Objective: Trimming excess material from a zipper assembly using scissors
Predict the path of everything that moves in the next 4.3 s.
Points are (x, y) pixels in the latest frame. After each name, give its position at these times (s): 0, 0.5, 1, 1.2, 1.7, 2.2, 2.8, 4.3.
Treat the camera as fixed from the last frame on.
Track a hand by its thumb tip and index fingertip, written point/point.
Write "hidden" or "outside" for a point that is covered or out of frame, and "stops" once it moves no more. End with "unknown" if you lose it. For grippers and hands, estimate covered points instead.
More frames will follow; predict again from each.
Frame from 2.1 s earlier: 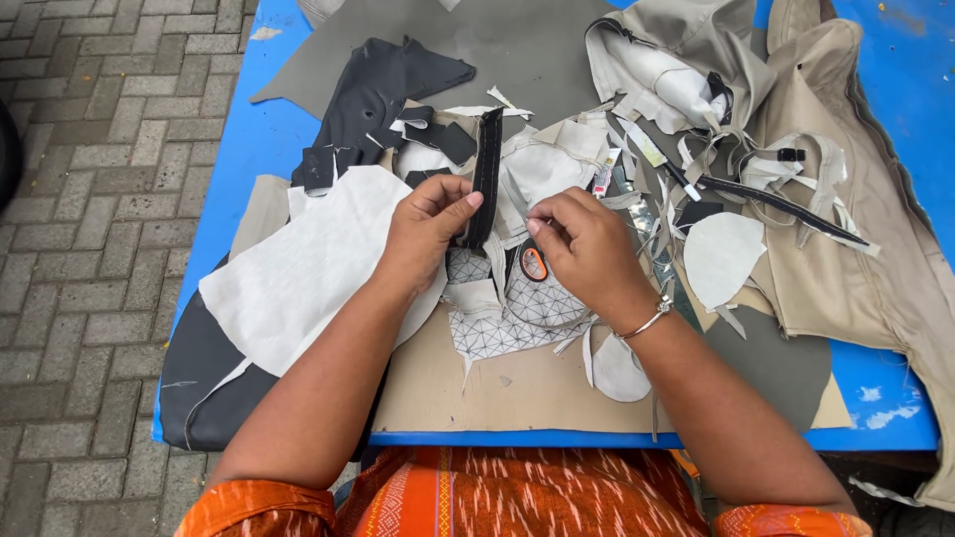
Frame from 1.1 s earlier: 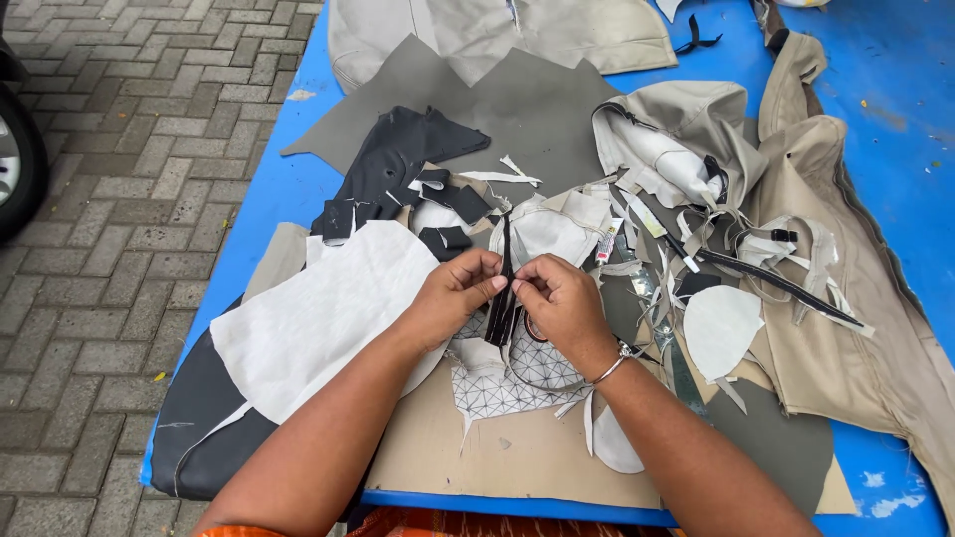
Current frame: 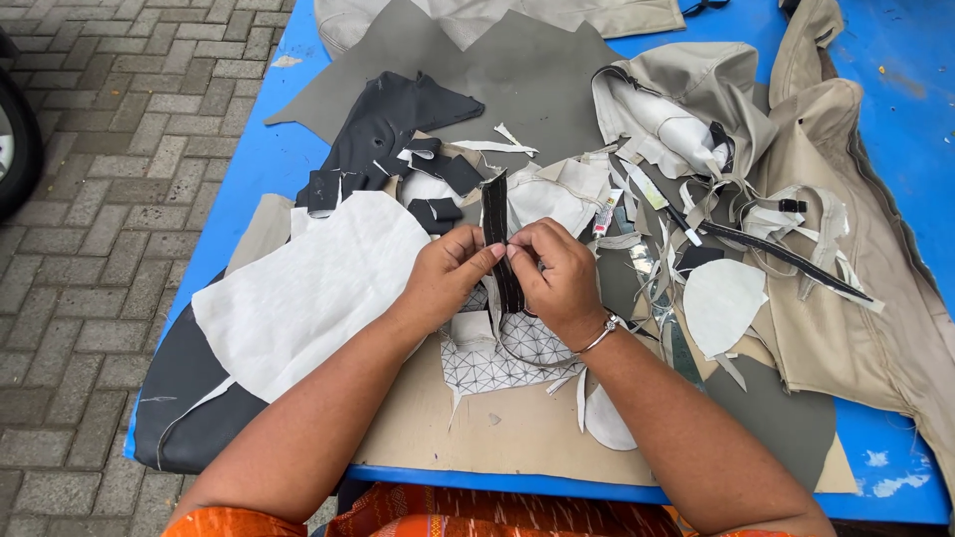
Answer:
short black zipper strip: (498, 243) (492, 203) (504, 244) (501, 235) (501, 275) (501, 290) (496, 280) (479, 283)
left hand: (496, 245)/(494, 251) (493, 231)/(495, 229) (489, 241)/(488, 210) (487, 231)/(484, 217) (494, 234)/(488, 227) (485, 236)/(482, 237) (488, 246)/(487, 246) (485, 245)/(483, 247)
right hand: (515, 243)/(513, 245) (518, 240)/(525, 218) (499, 251)/(503, 231) (503, 246)/(507, 241) (510, 238)/(509, 234) (498, 252)/(494, 252) (506, 247)/(512, 221) (506, 249)/(517, 217)

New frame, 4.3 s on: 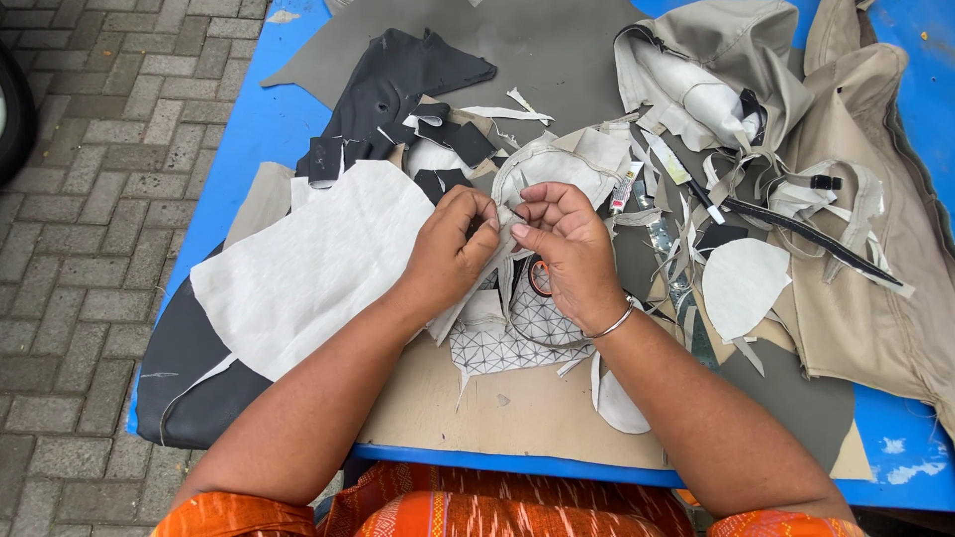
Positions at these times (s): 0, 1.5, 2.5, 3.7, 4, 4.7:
short black zipper strip: (486, 261) (479, 238) (490, 239) (499, 233) stops
left hand: (494, 221)/(492, 223) (504, 219)/(501, 215) (501, 232)/(492, 231) (516, 225)/(507, 221) (509, 227)/(499, 226) (509, 229)/(500, 231)

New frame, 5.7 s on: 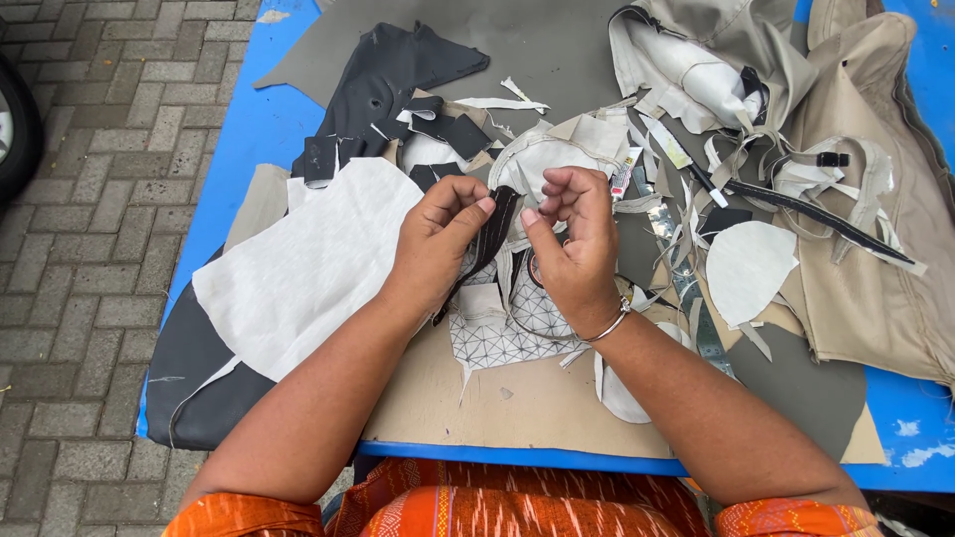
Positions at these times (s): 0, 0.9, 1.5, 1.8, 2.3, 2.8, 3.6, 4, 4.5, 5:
short black zipper strip: (486, 248) (515, 231) (530, 236) (525, 229) (506, 213) (519, 178) (506, 205) (511, 208) (514, 215) (516, 223)
left hand: (488, 200)/(488, 195) (512, 226)/(514, 221) (524, 243)/(520, 230) (517, 235)/(514, 228) (487, 194)/(492, 197) (504, 210)/(500, 201) (500, 206)/(498, 207) (502, 212)/(499, 209) (508, 225)/(503, 214) (513, 236)/(511, 226)
right hand: (531, 207)/(552, 176) (528, 219)/(540, 181) (545, 212)/(555, 179) (555, 196)/(576, 159) (524, 211)/(534, 170) (514, 220)/(531, 171) (518, 211)/(523, 185) (518, 214)/(531, 175) (535, 220)/(551, 178) (524, 239)/(541, 190)

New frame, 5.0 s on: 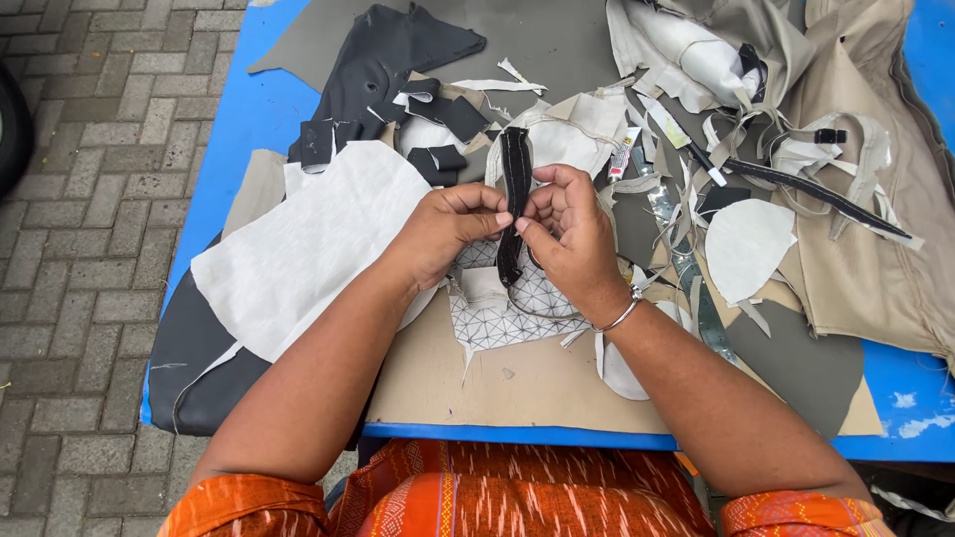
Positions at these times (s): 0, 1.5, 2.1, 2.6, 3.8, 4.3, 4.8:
short black zipper strip: (516, 206) (519, 245) (519, 246) (521, 248) (515, 235) (515, 242) (519, 255)
left hand: (514, 218)/(511, 209) (523, 240)/(521, 230) (523, 236)/(516, 232) (510, 214)/(516, 224) (508, 199)/(506, 206) (505, 207)/(511, 217) (507, 209)/(508, 215)
right hand: (524, 221)/(540, 171) (540, 213)/(547, 186) (539, 218)/(543, 191) (536, 226)/(541, 195) (535, 213)/(540, 201) (527, 223)/(527, 224) (527, 228)/(527, 228)

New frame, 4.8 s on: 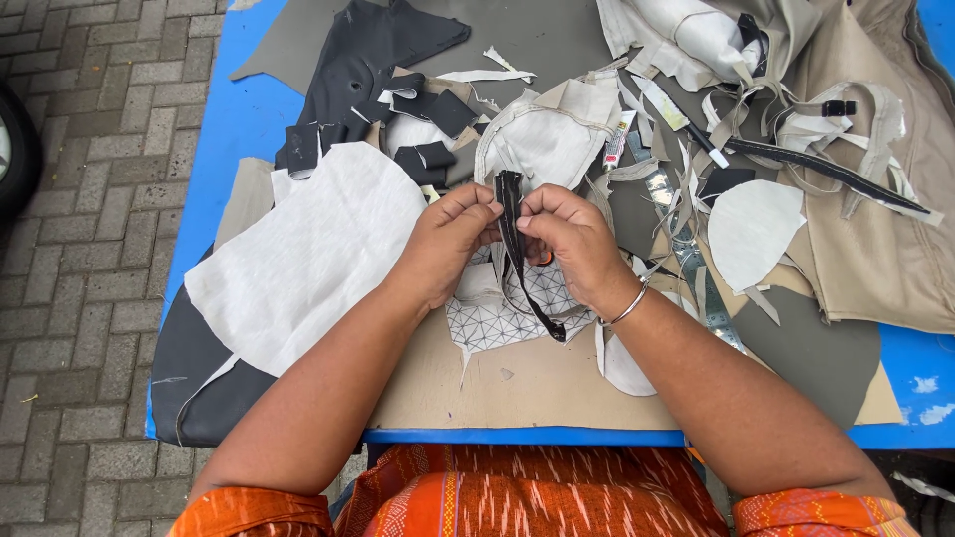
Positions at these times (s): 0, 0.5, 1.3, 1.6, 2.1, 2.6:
short black zipper strip: (513, 251) (511, 251) (499, 221) (467, 174) (481, 183) (427, 137)
scissors with orange and black handles: (540, 254) hidden hidden (536, 218) (539, 200) (521, 202)
left hand: (499, 203)/(500, 210) (499, 209)/(499, 216) (475, 180)/(477, 186) (424, 152)/(430, 159) (470, 182)/(404, 129) (451, 166)/(420, 128)
right hand: (521, 222)/(521, 221) (522, 213)/(520, 218) (507, 224)/(512, 209) (554, 249)/(547, 212) (557, 232)/(554, 182) (539, 219)/(512, 189)

